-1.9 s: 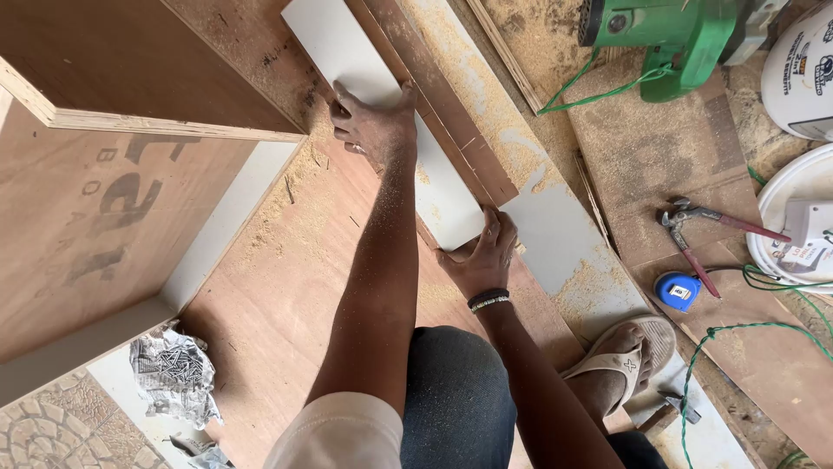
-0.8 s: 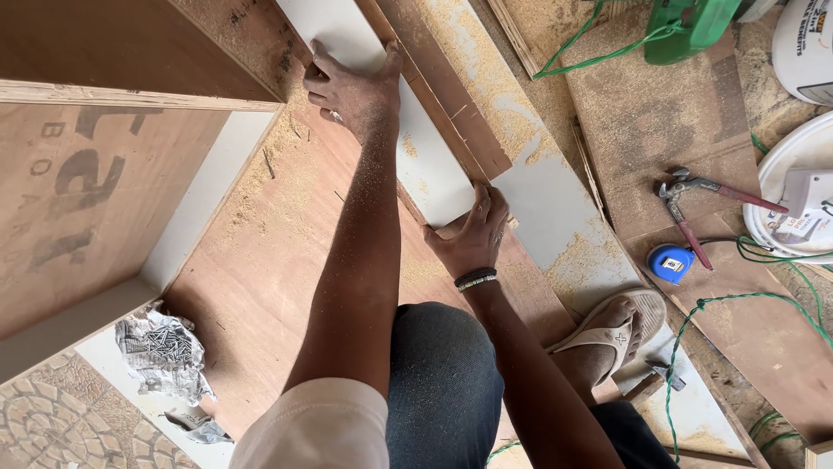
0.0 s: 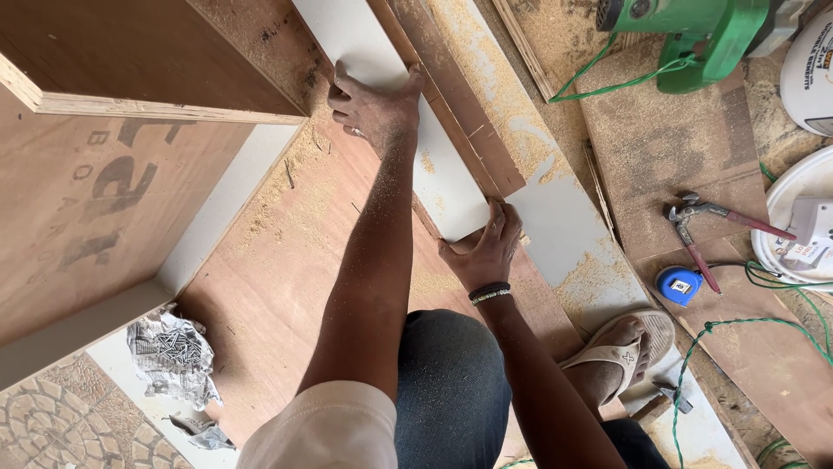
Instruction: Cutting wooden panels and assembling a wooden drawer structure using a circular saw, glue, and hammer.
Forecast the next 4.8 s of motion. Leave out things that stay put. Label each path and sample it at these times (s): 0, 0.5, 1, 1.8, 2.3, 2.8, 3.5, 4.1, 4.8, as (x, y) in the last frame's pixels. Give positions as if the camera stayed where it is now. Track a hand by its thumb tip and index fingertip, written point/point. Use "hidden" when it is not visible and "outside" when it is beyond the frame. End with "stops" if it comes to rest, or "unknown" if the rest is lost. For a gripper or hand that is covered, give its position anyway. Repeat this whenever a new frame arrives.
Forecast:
green circular saw: (699, 23) (699, 23) (699, 23) (699, 23) outside (689, 58) (618, 187) (609, 198) (637, 167)
white laminated board: (397, 104) (400, 107) (403, 109) (394, 81) (379, 78) (388, 71) (407, 84) (412, 89) (413, 92)
narrow brown plywood strip: (429, 91) (432, 93) (436, 97) (421, 32) stops
left hand: (416, 71)/(333, 64) (417, 76)/(335, 71) (418, 73)/(336, 66) (387, 51)/(346, 62) (373, 61)/(334, 54) (378, 60)/(344, 44) (380, 63)/(350, 47) stops
right hand: (442, 242)/(493, 198) (443, 244)/(492, 198) (445, 240)/(493, 196) (515, 216)/(540, 190) (741, 51)/(703, 47) unknown

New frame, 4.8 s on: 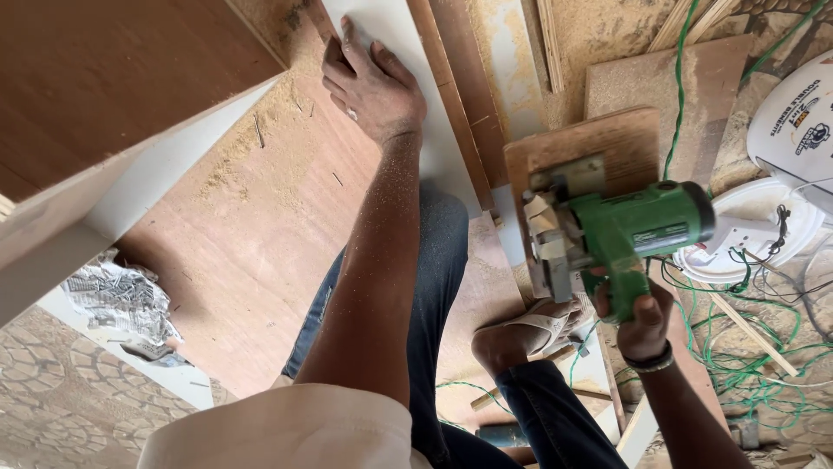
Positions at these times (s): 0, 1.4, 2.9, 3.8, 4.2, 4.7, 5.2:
green circular saw: (605, 221) (593, 226) (554, 210) outside outside outside outside
white laminated board: (410, 78) (414, 78) (401, 65) (391, 43) (384, 30) (397, 37) (400, 36)
narrow brown plywood strip: (445, 72) (445, 72) (445, 72) (445, 72) (445, 72) (452, 31) (454, 27)
left hand: (377, 45)/(344, 18) (373, 51)/(345, 21) (372, 52)/(348, 17) (368, 43)/(343, 9) (366, 35)/outside outside outside
right hand: (648, 301)/(596, 273) (639, 298)/(594, 273) (589, 276)/(554, 275) (791, 26)/(788, 17) (674, 69)/(656, 57) (483, 144)/(493, 127) (486, 136)/(495, 122)

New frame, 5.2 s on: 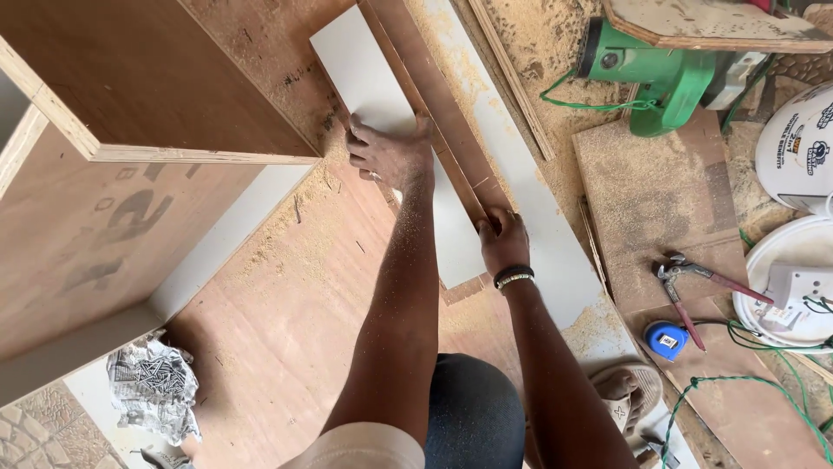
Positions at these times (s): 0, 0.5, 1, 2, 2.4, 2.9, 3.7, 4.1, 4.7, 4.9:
green circular saw: (677, 59) (677, 59) (677, 59) (677, 59) (677, 59) (677, 59) (677, 59) (652, 29) (528, 93) (523, 178)
white laminated board: (401, 150) (395, 148) (408, 153) (403, 142) (404, 144) (407, 144) (397, 141) (393, 134) (385, 152) (391, 164)
narrow brown plywood strip: (433, 133) (432, 135) (444, 149) (435, 134) (436, 134) (439, 130) (422, 154) stops
left hand: (422, 120)/(350, 117) (416, 117)/(351, 117) (414, 104)/(353, 94) (423, 108)/(359, 97) (422, 112)/(360, 102) (378, 95)/(355, 100) (361, 112)/(341, 98) (361, 121)/(345, 99) (368, 127)/(350, 105) (366, 129)/(349, 107)
right hand: (482, 222)/(489, 210) (479, 220)/(484, 211) (493, 265)/(506, 252) (441, 277)/(492, 232) (443, 277)/(493, 232) (447, 277)/(497, 233) (662, 159)/(617, 156) (685, 107)/(668, 105) (697, 164)/(631, 201) (634, 285)/(588, 289)

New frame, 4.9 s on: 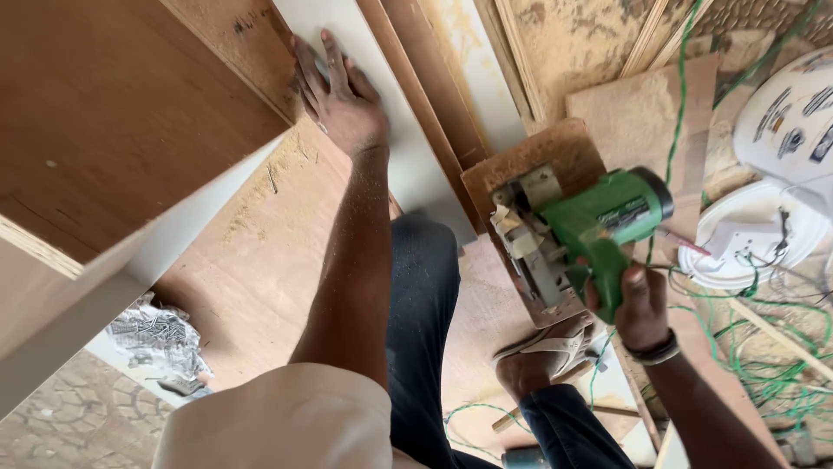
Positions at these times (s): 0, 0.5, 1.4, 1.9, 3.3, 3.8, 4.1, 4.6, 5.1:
green circular saw: (570, 224) (553, 253) (520, 206) (485, 151) outside (695, 0) outside stops
white laminated board: (380, 107) (383, 121) (369, 101) (363, 103) (367, 110) (362, 107) (362, 103) (360, 108) (360, 94)
narrow brown plywood strip: (416, 96) (416, 96) (416, 96) (416, 96) (416, 96) (416, 96) (416, 96) (406, 95) (399, 79)
left hand: (349, 62)/(326, 30) (349, 63)/(326, 34) (343, 61)/(320, 33) (348, 61)/(320, 34) (340, 69)/(316, 44) (337, 70)/(314, 46) (339, 66)/(316, 41) (334, 65)/(309, 40) (336, 57)/(310, 27)
right hand: (640, 270)/(588, 260) (585, 329)/(560, 312) (563, 281)/(535, 264) (544, 230)/(515, 213) (763, 8)/(701, 8) (667, 75)/(653, 70) (451, 65)/(453, 49) (370, 35)/(385, 18) (372, 22)/(385, 10)

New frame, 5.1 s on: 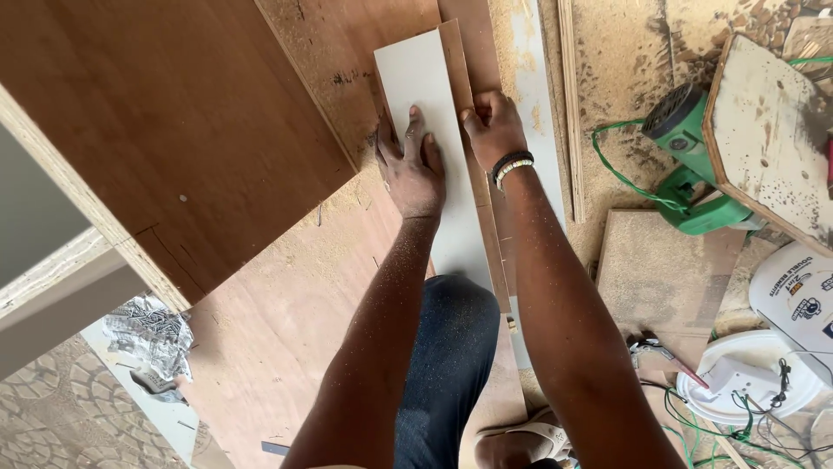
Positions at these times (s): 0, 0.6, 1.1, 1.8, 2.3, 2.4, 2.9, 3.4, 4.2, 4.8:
green circular saw: (735, 150) (735, 150) (735, 150) (742, 145) (754, 216) (757, 236) (637, 308) (596, 319) (577, 233) (541, 153)
white laminated board: (440, 172) (439, 174) (446, 173) (453, 170) (462, 175) (461, 173) (452, 145) (454, 157) (454, 161) (446, 176)
left hand: (429, 135)/(415, 107) (412, 89)/(380, 73) (404, 47)/(389, 49) (414, 57)/(410, 69) (415, 51)/(412, 58) (417, 53)/(410, 59) (410, 47)/(392, 70) (411, 56)/(387, 54) (401, 36)/(390, 31) (394, 53)/(382, 52)
right hand: (465, 110)/(477, 103) (469, 117)/(479, 110) (467, 126)/(477, 119) (713, 210)/(684, 196) unknown

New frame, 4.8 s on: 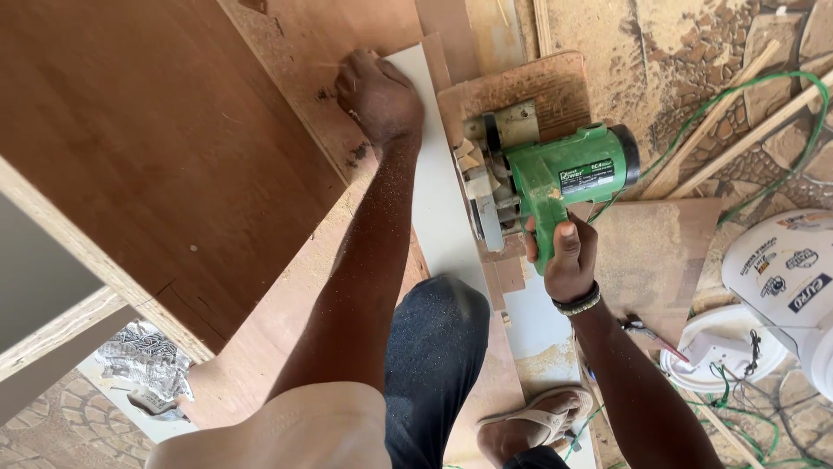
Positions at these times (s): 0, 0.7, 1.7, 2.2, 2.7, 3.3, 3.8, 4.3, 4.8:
green circular saw: (540, 167) (508, 132) outside (680, 35) (725, 152) stops
white laminated board: (432, 180) (430, 182) (433, 178) (434, 178) (442, 183) (425, 150) (447, 187) (460, 213) (476, 259)
narrow brown plywood strip: (462, 169) (462, 169) (462, 169) (462, 169) (462, 169) (469, 148) (589, 225) (507, 275) (597, 426)
left hand: (377, 55)/(364, 54) (386, 55)/(385, 56) (389, 51)/(382, 49) (392, 58)/(383, 46) (410, 53)/(381, 40) (475, 156)/(411, 94) (478, 208)/(435, 134) (470, 237)/(442, 211) (465, 281)/(500, 267)
right hand: (574, 226)/(531, 229) (561, 192)/(519, 200) outside/(495, 13) (734, 100)/(710, 71) (534, 231)/(536, 220) (494, 221)/(496, 212) (632, 274)/(636, 266) (575, 325)/(595, 307) (735, 446)/(758, 418)

